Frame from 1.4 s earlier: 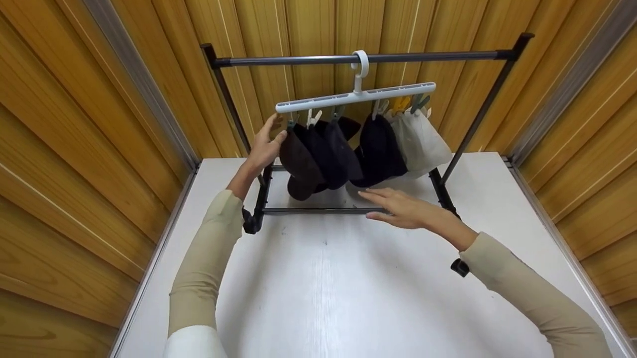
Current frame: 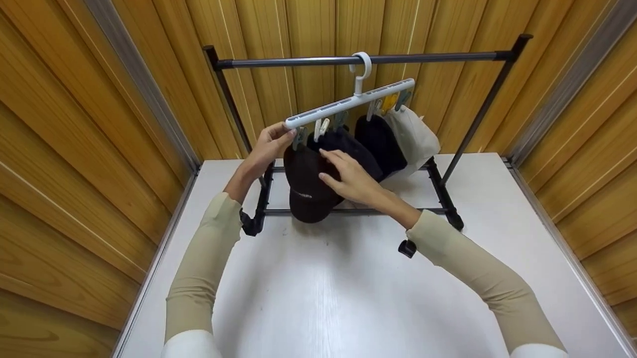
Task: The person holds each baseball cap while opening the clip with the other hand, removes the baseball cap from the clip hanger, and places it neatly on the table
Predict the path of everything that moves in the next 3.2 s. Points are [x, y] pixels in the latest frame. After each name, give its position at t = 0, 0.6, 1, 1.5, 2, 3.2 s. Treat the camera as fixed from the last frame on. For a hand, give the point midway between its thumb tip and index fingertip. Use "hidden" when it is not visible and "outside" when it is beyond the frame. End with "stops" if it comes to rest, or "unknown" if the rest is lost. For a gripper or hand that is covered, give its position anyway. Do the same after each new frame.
brown Colorado baseball cap: [311, 184] [307, 186] [307, 186] [307, 190] [310, 190] [327, 229]
left hand: [302, 133] [304, 129] [300, 132] [299, 134] [299, 137] [288, 127]
right hand: [325, 165] [316, 157] [309, 164] [308, 167] [309, 168] [327, 195]

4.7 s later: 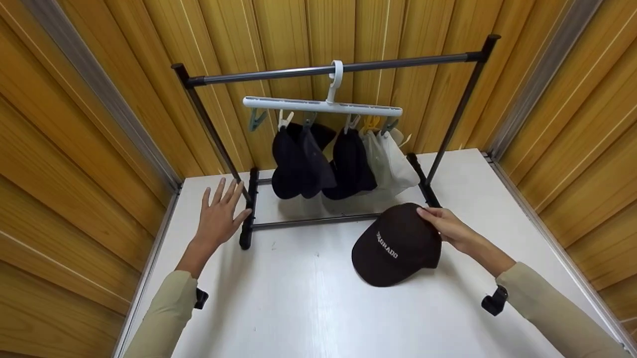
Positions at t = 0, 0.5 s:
brown Colorado baseball cap: [398, 245] [416, 242]
right hand: [421, 214] [440, 215]

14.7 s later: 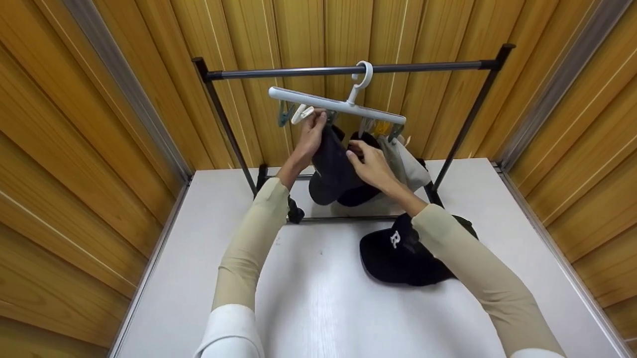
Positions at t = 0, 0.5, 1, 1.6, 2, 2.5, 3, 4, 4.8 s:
dark gray baseball cap with lettering: [333, 167] [334, 174] [335, 178] [338, 213] [350, 214] [363, 224] [365, 223] [371, 236] [375, 248]
left hand: [333, 116] [339, 118] [340, 119] [334, 119] [332, 124] [322, 137] [306, 177] [281, 194] [275, 201]
right hand: [354, 150] [342, 149] [338, 157] [334, 182] [346, 188] [366, 188] [370, 187] [386, 216] [410, 235]

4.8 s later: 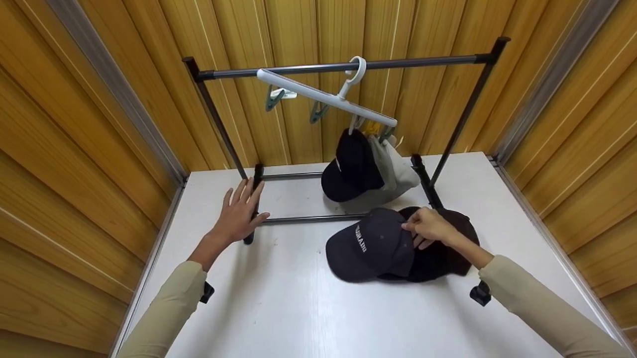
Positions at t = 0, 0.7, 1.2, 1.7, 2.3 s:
left hand: [271, 201] [268, 207] [280, 202] [312, 183] [342, 137]
right hand: [408, 232] [417, 237] [424, 227] [419, 208] [394, 178]

